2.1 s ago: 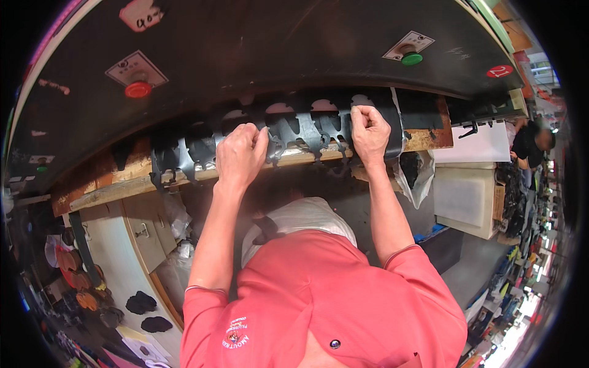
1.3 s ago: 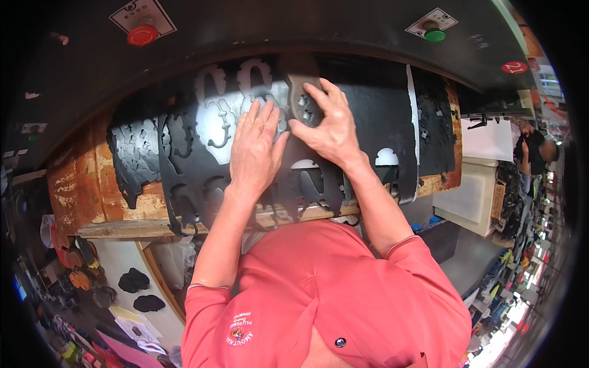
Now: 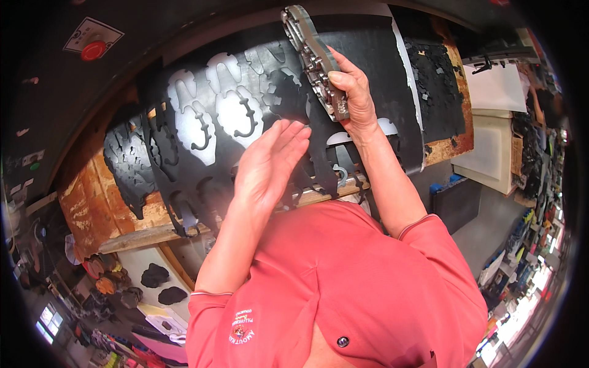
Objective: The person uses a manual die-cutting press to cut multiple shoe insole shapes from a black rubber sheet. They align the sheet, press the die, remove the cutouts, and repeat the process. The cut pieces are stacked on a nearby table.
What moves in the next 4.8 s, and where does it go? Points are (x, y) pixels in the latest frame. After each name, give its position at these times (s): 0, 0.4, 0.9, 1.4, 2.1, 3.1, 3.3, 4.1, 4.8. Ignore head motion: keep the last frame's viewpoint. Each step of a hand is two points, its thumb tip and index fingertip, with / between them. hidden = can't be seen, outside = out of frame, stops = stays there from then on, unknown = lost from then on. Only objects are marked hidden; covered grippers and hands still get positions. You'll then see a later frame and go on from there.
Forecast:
black rubber sheet: (299, 129) (299, 129) (299, 129) (299, 129) (299, 129) (299, 129) (299, 129) (291, 137) (304, 147)
metal sole-shaped cutting die: (316, 64) (313, 63) (313, 65) (314, 65) (315, 65) (334, 54) (318, 64) (316, 80) hidden
black rubber sole cutout: (287, 92) (281, 92) (67, 220) (117, 140) (99, 143) hidden hidden hidden hidden
sliding wooden press table: (271, 147) (271, 147) (271, 147) (271, 147) (271, 147) (271, 147) (271, 147) (280, 148) (294, 159)
left hand: (274, 121)/(288, 122) (275, 111)/(290, 133) (55, 231)/(75, 223) (119, 164)/(130, 166) (103, 162)/(95, 148) (236, 112)/(213, 87) (234, 110)/(213, 84) (293, 181)/(286, 185) (288, 171)/(278, 179)
right hand: (330, 74)/(317, 51) (330, 77)/(315, 51) (330, 80)/(316, 53) (331, 81)/(317, 52) (332, 83)/(318, 53) (329, 91)/(338, 55) (316, 101)/(322, 67) (314, 106)/(327, 69) (379, 125)/(383, 130)

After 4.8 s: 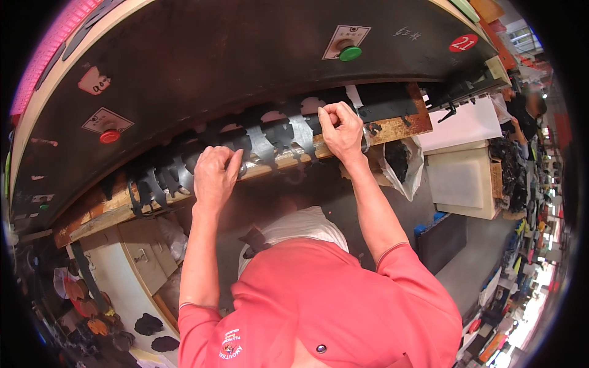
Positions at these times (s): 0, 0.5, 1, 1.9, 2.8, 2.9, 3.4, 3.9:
black rubber sheet: (260, 143) (261, 142) (246, 132) (248, 140) stops
metal sole-shaped cutting die: hidden hidden (275, 86) (291, 62) (302, 66) stops
black rubber sole cutout: hidden hidden hidden (285, 66) (147, 107) (140, 121) (117, 142) hidden
sliding wooden press table: (253, 158) (251, 158) (242, 155) (226, 166) stops
left hand: (240, 153)/(231, 161) (240, 153)/(232, 161) (242, 160)/(232, 165) (310, 93)/(291, 91) (149, 120)/(153, 126) (134, 134)/(137, 140) (103, 158)/(108, 162) (179, 124)/(182, 116)
right hand: (321, 108)/(325, 113) (321, 109)/(326, 113) (302, 96)/(306, 88) (297, 67)/(295, 59) (309, 67)/(304, 57) (309, 67)/(303, 57) (307, 64)/(307, 52) (299, 87)/(306, 61)

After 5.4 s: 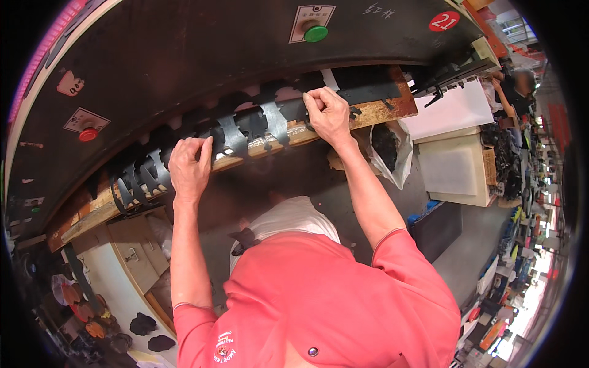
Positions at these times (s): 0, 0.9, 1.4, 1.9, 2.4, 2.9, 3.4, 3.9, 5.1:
black rubber sheet: (235, 138) (231, 128) (229, 139) (229, 139) (229, 139) (229, 139) (229, 139) (229, 139) (265, 146)
metal sole-shaped cutting die: hidden (286, 67) (274, 50) (298, 44) (301, 47) (303, 48) (307, 48) (290, 48) (349, 32)
black rubber sole cutout: hidden hidden hidden (291, 49) (285, 60) (173, 88) (107, 130) hidden hidden
sliding wooden press table: (235, 150) (231, 154) (224, 169) stops
left hand: (210, 140)/(204, 146) (213, 148)/(206, 156) (249, 65)/(244, 49) (313, 71)/(297, 71) (280, 67)/(281, 77) (161, 107)/(165, 114) (101, 145)/(107, 147) (182, 86)/(167, 65) (198, 125)/(199, 116)
right hand: (306, 92)/(309, 96) (309, 90)/(312, 94) (277, 77)/(283, 48) (301, 53)/(303, 43) (304, 50)/(305, 41) (303, 59)/(310, 43) (306, 60)/(311, 43) (286, 62)/(296, 43) (382, 28)/(344, 25)

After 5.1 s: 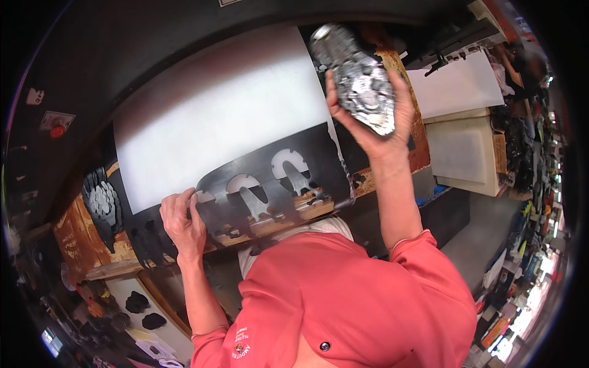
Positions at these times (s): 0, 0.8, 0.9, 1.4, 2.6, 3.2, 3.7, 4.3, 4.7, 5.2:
black rubber sheet: (265, 189) (265, 195) (264, 198) (261, 197) (282, 233) (289, 276) (319, 292) (386, 291) (436, 295) (364, 328)
metal sole-shaped cutting die: (354, 81) (327, 84) (311, 90) (348, 86) (364, 108) stops
left hand: (192, 199)/(191, 192) (194, 203)/(192, 194) (194, 203)/(192, 195) (194, 205)/(193, 196) (220, 257)/(203, 243) (224, 273)/(227, 271) (291, 277)/(287, 273) (421, 312)/(421, 305) (457, 344)/(461, 338) (338, 350)/(338, 347)
right hand: (400, 76)/(349, 63) (315, 112)/(340, 78) (307, 121)/(327, 83) (343, 119)/(357, 89) (315, 248)/(306, 240) (326, 321)/(327, 313) (347, 334)/(350, 330) (407, 341)/(407, 342) (433, 365)/(435, 365) outside/(324, 366)

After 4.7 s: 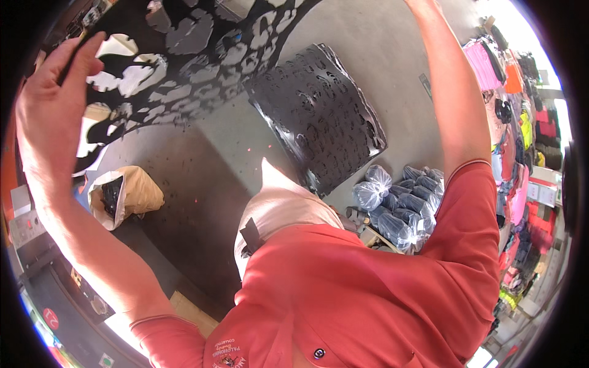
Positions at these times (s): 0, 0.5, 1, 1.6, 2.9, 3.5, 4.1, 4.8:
black rubber sheet: (184, 60) (330, 114) (357, 116) stops
left hand: (101, 43)/(99, 40) (346, 183)/(344, 179) (280, 197)/(275, 191) (237, 318)/(234, 316) outside outside outside outside
right hand: outside (417, 157)/(414, 154) (328, 172)/(326, 167) (224, 211)/(221, 204) outside outside outside outside

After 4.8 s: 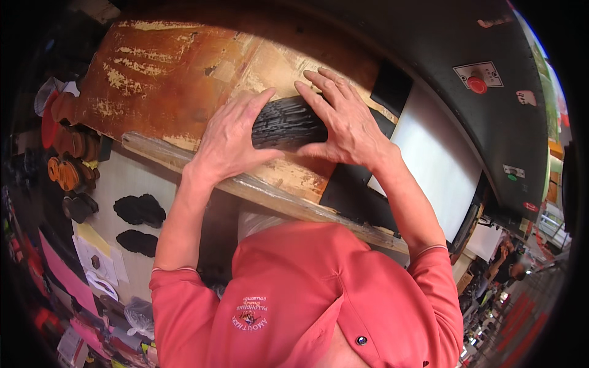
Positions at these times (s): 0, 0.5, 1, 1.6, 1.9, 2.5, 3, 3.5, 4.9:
stack of black sole cutouts: (287, 122) (273, 114) (267, 114) (278, 118) (278, 107) (228, 264) (148, 272) (141, 262) hidden
left hand: (273, 149)/(271, 88) (262, 145)/(257, 83) (266, 137)/(256, 83) (279, 138)/(263, 95) (280, 134)/(260, 94) (218, 289)/(192, 250) (135, 266)/(135, 259) (133, 248)/(131, 247) (338, 191)/(330, 192)
right hand: (307, 146)/(301, 83) (289, 153)/(291, 80) (286, 138)/(276, 79) (290, 138)/(284, 87) (288, 127)/(285, 79) (244, 263)/(236, 225) (155, 270)/(167, 246) (153, 265)/(166, 245) (349, 245)/(348, 237)

